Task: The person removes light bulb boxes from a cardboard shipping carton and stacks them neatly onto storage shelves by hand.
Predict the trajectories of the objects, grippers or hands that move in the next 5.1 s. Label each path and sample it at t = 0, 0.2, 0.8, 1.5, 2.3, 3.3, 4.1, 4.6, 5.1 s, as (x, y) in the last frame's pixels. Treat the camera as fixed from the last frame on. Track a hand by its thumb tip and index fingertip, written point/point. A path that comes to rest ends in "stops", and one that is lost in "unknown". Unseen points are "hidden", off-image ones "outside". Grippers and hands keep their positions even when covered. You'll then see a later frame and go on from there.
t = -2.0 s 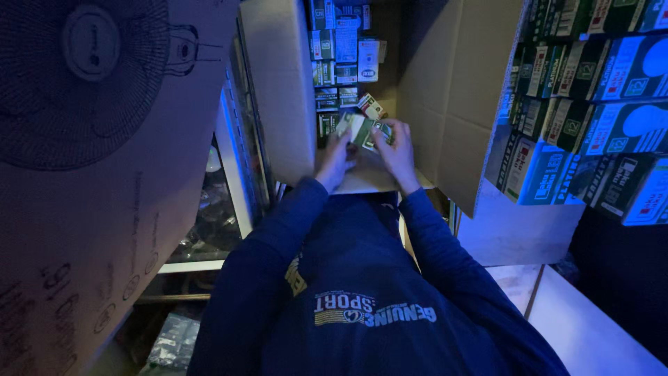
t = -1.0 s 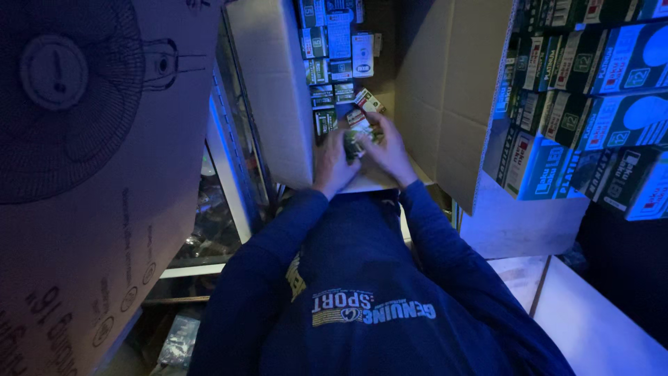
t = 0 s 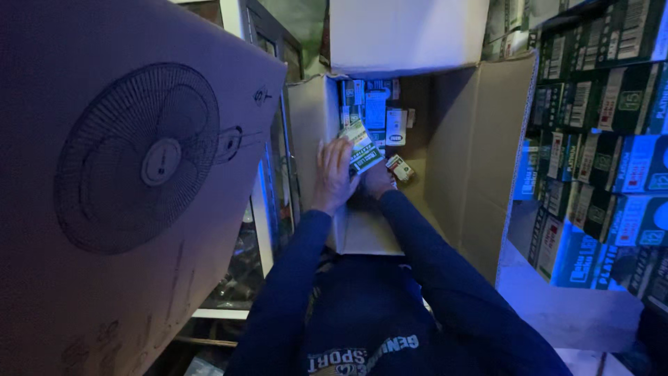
green and white light bulb box with oval logo: (360, 147) (360, 146) (362, 153) (368, 162) (390, 273) (488, 287) (558, 274) (535, 267) (597, 214)
green and white light bulb box: hidden hidden (395, 174) (427, 212) outside outside outside outside outside
left hand: (358, 173)/(350, 142) (358, 174)/(350, 141) (358, 181)/(352, 148) (361, 183)/(356, 153) (386, 283)/(375, 268) (470, 313)/(446, 307) (525, 289)/(502, 294) (511, 282)/(484, 274) (557, 241)/(533, 209)
right hand: (357, 157)/(350, 145) (352, 157)/(347, 145) (394, 183)/(406, 158) (447, 202)/(451, 185) (448, 323)/(495, 318) (592, 287)/(568, 253) outside outside outside

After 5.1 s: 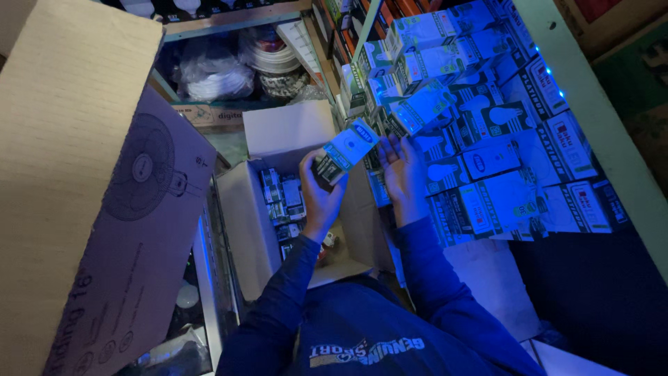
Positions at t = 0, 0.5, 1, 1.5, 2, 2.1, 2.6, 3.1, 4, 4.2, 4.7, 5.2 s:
green and white light bulb box with oval logo: (345, 151) (361, 131) (370, 119) (382, 111) (388, 112) (388, 116) (408, 107) (425, 92) (421, 90) (421, 90) hidden hidden
left hand: (344, 174)/(319, 154) (358, 157)/(332, 132) (365, 141)/(341, 119) (374, 134)/(352, 110) (378, 136)/(357, 110) (378, 140)/(359, 113) (401, 131)/(377, 107) (408, 128)/(389, 100) (351, 189)/(346, 166) (308, 224)/(304, 208) (275, 252)/(275, 246) (279, 249)/(278, 244)
right hand: (405, 140)/(401, 135) (403, 143)/(408, 127) (398, 152)/(406, 132) (390, 165)/(400, 143) (382, 174)/(393, 155) (379, 182)/(390, 159) (412, 133)/(437, 107) (408, 140)/(430, 115) (354, 188)/(359, 163) (324, 215)/(324, 198) (311, 236)/(318, 223) (329, 234)/(342, 226)

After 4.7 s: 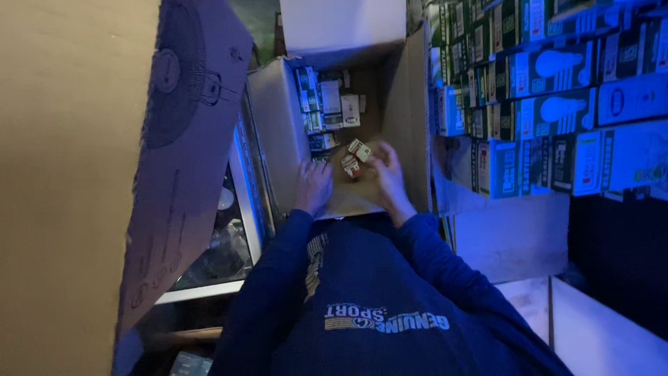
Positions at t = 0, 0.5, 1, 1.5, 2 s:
left hand: (329, 174)/(330, 167) (334, 171)/(333, 165) (333, 163)/(332, 154) (335, 161)/(332, 149) (333, 158)/(329, 147)
right hand: (372, 160)/(380, 144) (389, 155)/(404, 145) (376, 147)/(379, 141) (313, 115)/(307, 83) (317, 107)/(331, 78)

